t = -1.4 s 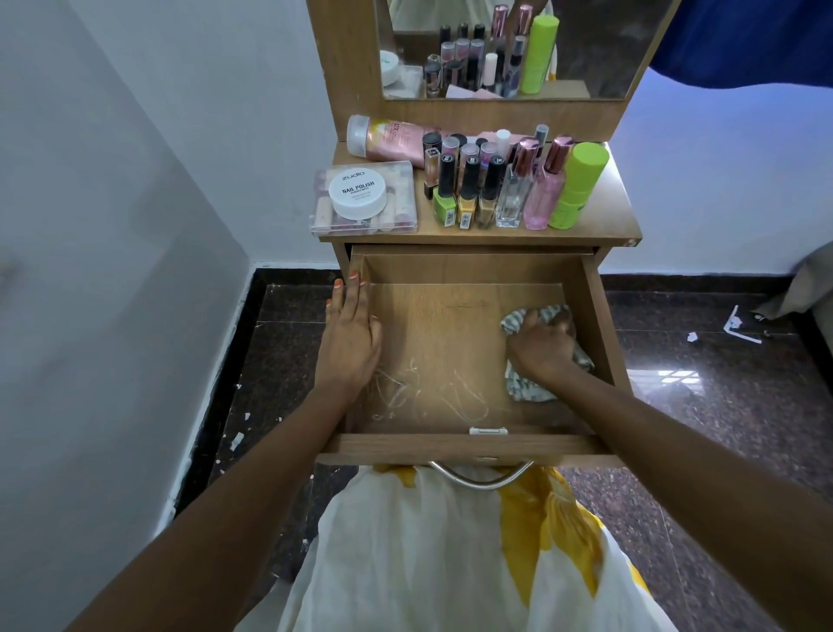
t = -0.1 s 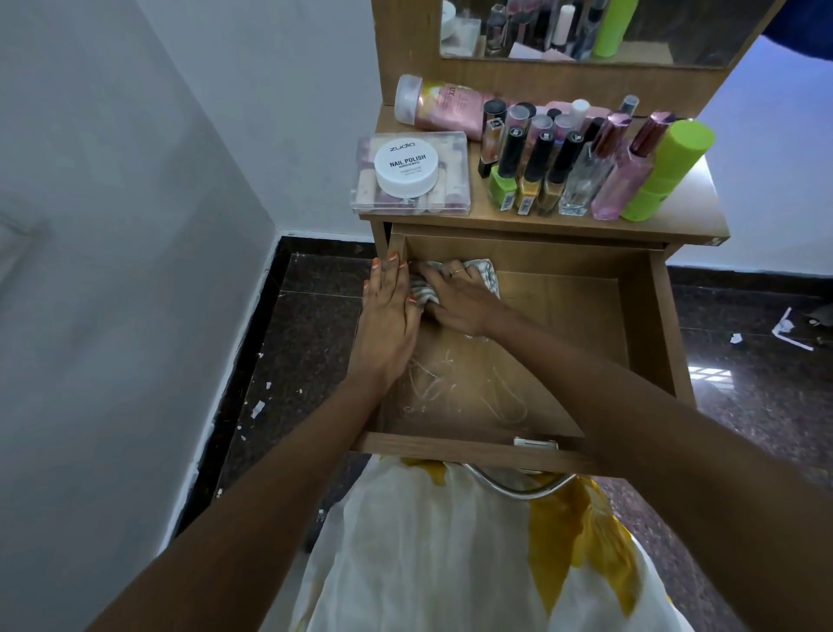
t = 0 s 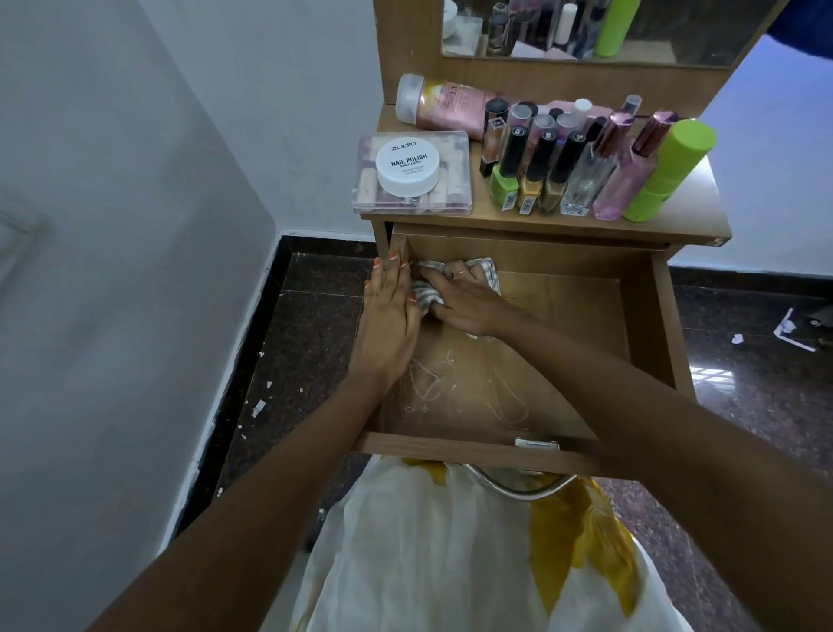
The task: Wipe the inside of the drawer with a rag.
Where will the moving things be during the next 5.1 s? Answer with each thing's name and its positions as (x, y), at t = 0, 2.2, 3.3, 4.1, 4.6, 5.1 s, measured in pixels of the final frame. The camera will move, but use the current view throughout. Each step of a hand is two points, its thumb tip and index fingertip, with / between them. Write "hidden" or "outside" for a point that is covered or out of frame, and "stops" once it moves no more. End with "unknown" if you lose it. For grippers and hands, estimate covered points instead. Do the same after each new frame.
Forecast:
green and white checked rag: (462, 281) (443, 386) (440, 395) (486, 330) (456, 372) (567, 378)
right hand: (427, 301)/(416, 262) (426, 392)/(406, 386) (428, 407)/(404, 391) (452, 350)/(447, 302) (475, 407)/(415, 409) (569, 426)/(537, 433)

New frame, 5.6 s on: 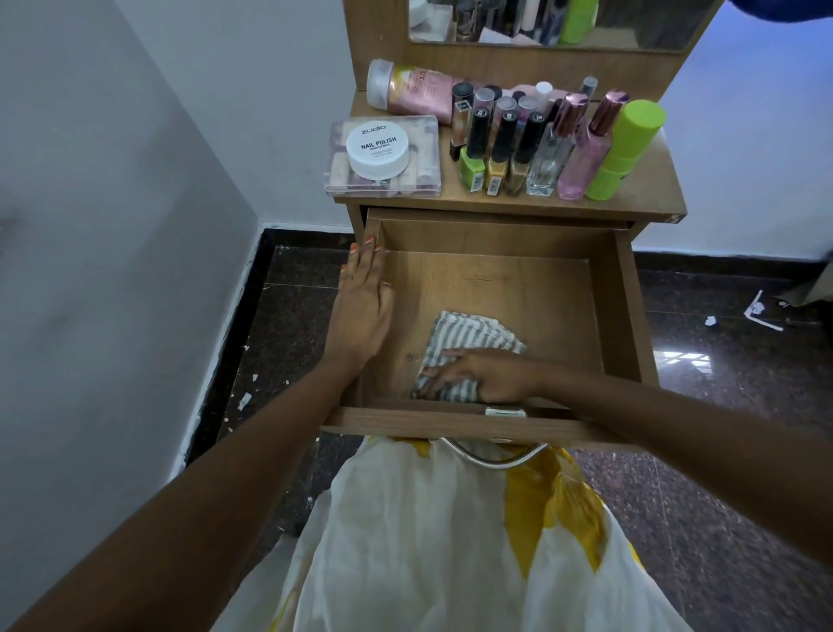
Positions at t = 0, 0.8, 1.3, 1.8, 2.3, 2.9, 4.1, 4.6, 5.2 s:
green and white checked rag: (466, 347) (489, 314) (556, 314) (559, 348) (560, 340) (469, 337) (550, 377) (521, 382) (441, 376)
right hand: (476, 387)/(427, 387) (456, 343)/(450, 293) (528, 289)/(569, 259) (554, 323)/(579, 310) (560, 325)/(577, 301) (459, 340)/(446, 298) (572, 378)/(554, 362) (551, 389)/(536, 392) (457, 397)/(463, 385)

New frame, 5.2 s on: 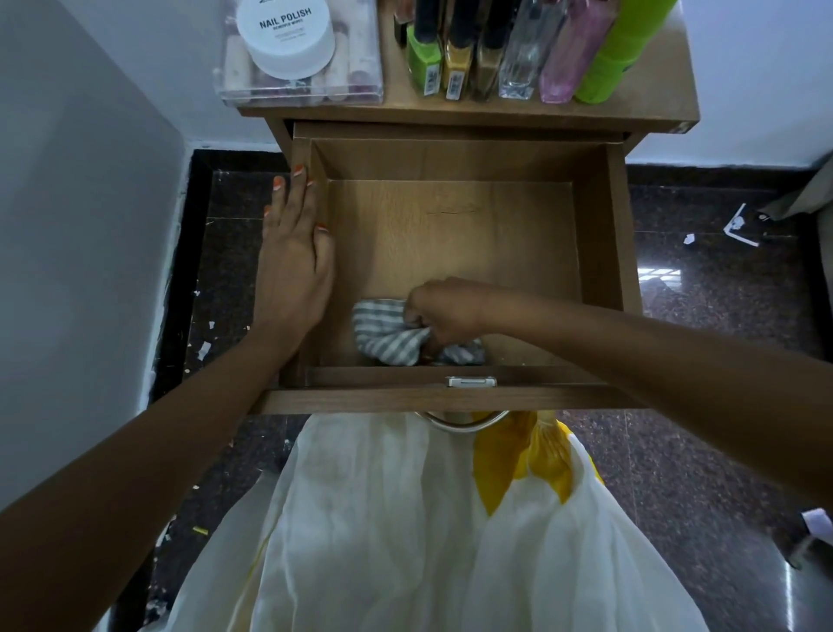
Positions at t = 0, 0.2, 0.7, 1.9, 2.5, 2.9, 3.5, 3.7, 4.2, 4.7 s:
green and white checked rag: (401, 332) (492, 332) (452, 329) (388, 258) (414, 296) (388, 251) (491, 231) (465, 285) (472, 264) (502, 272)
left hand: (312, 225)/(306, 173) (311, 225)/(306, 172) (314, 223)/(307, 174) (316, 223)/(309, 175) (316, 222)/(307, 174) (316, 221)/(309, 172) (316, 220)/(305, 169) (322, 221)/(309, 172) (418, 223)/(437, 230) (492, 262)/(506, 246)
right hand: (419, 354)/(426, 341) (517, 342)/(502, 342) (486, 345)/(450, 338) (347, 302)/(346, 301) (422, 337)/(386, 353) (368, 300)/(343, 278) (478, 274)/(466, 222) (475, 308)/(444, 274) (477, 264)/(451, 231) (551, 258)/(530, 218)

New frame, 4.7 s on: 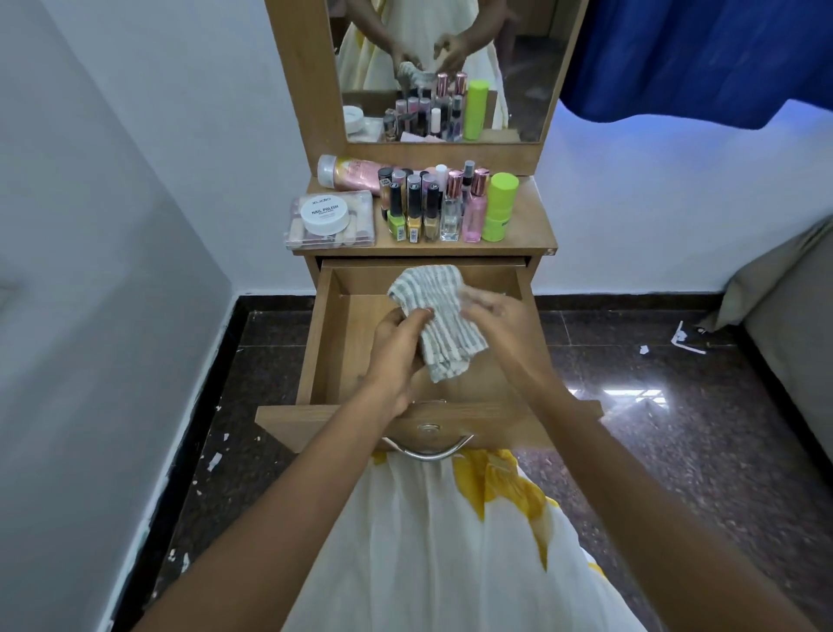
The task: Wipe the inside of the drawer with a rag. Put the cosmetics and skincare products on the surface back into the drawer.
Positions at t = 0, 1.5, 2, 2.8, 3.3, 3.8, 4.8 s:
green and white checked rag: (439, 319) (533, 174) (516, 193) (515, 185) stops
clear plastic box with white round jar on top: (329, 219) (329, 219) (329, 219) (329, 219) (334, 216) (332, 219) (366, 294)
left hand: (430, 311)/(440, 305) (507, 163)/(504, 152) (491, 175)/(481, 167) (421, 128)/(431, 128) (297, 208)/(292, 198) (285, 227)/(297, 241) (316, 303)/(322, 290)
right hand: (460, 305)/(449, 289) (548, 166)/(554, 176) (529, 184)/(545, 188) (517, 146)/(512, 143) (381, 239)/(382, 234) (356, 227)/(368, 211) (395, 304)/(409, 291)

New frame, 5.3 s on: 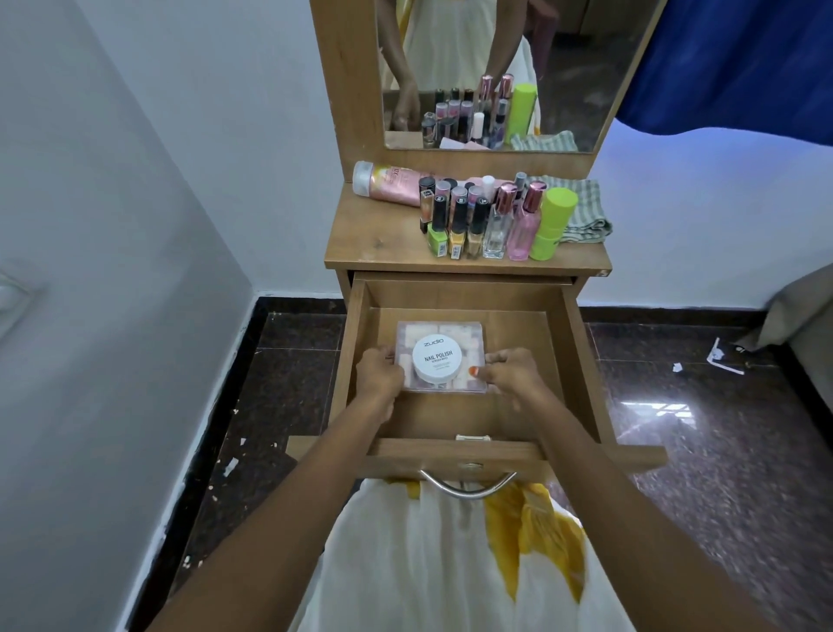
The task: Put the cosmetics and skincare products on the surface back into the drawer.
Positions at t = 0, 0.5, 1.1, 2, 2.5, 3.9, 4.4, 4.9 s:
clear plastic box with white round jar on top: (439, 357) (429, 353) (407, 338) (405, 327) (406, 331) (418, 318) stops
green nail polish bottle: (439, 232) (439, 232) (439, 232) (439, 232) (439, 232) (439, 235) (450, 268) (455, 318)
yellow nail polish bottle: (458, 233) (458, 233) (458, 233) (458, 233) (458, 233) (456, 235) (471, 270) (475, 319)
left hand: (395, 372)/(398, 351) (399, 366)/(395, 354) (375, 357)/(379, 352) (380, 348)/(367, 318) (382, 354)/(370, 320) (440, 204)/(440, 194) (453, 245)/(456, 233) (453, 306)/(453, 293)
right hand: (468, 375)/(479, 365) (461, 373)/(474, 370) (437, 355)/(445, 358) (435, 345)/(446, 341) (435, 345)/(445, 344) (457, 209)/(448, 196) (472, 243)/(465, 230) (479, 308)/(474, 294)

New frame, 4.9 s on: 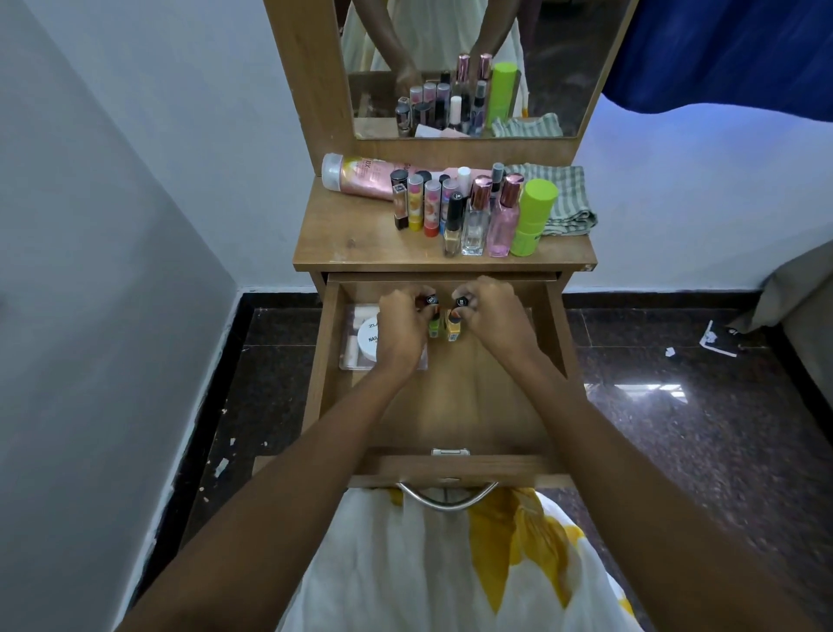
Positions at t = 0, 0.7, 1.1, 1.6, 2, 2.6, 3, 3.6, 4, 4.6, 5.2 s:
gold nail polish bottle: (453, 229) (453, 229) (453, 229) (453, 229) (453, 229) (453, 226) (448, 230) (464, 296) (476, 306) (467, 303) (467, 303)
clear perfume bottle with rose-gold cap: (476, 219) (476, 219) (476, 219) (476, 219) (476, 219) (475, 220) (471, 225) (487, 291) (495, 309) (487, 303) (482, 303)
left hand: (431, 307)/(431, 293) (429, 298)/(432, 282) (424, 297)/(430, 277) (431, 282)/(436, 265) (441, 209)/(449, 169) (452, 213)/(459, 184) (453, 214)/(455, 196) (470, 276)/(469, 260) (474, 310)/(482, 296) (466, 298)/(465, 285) (463, 298)/(464, 285)
right hand: (458, 309)/(452, 294) (456, 301)/(452, 287) (456, 301)/(454, 279) (471, 288)/(467, 281) (483, 199)/(483, 173) (473, 212)/(480, 184) (466, 213)/(471, 183) (482, 284)/(486, 252) (493, 310)/(497, 288) (486, 303)/(490, 287) (489, 302)/(487, 282)

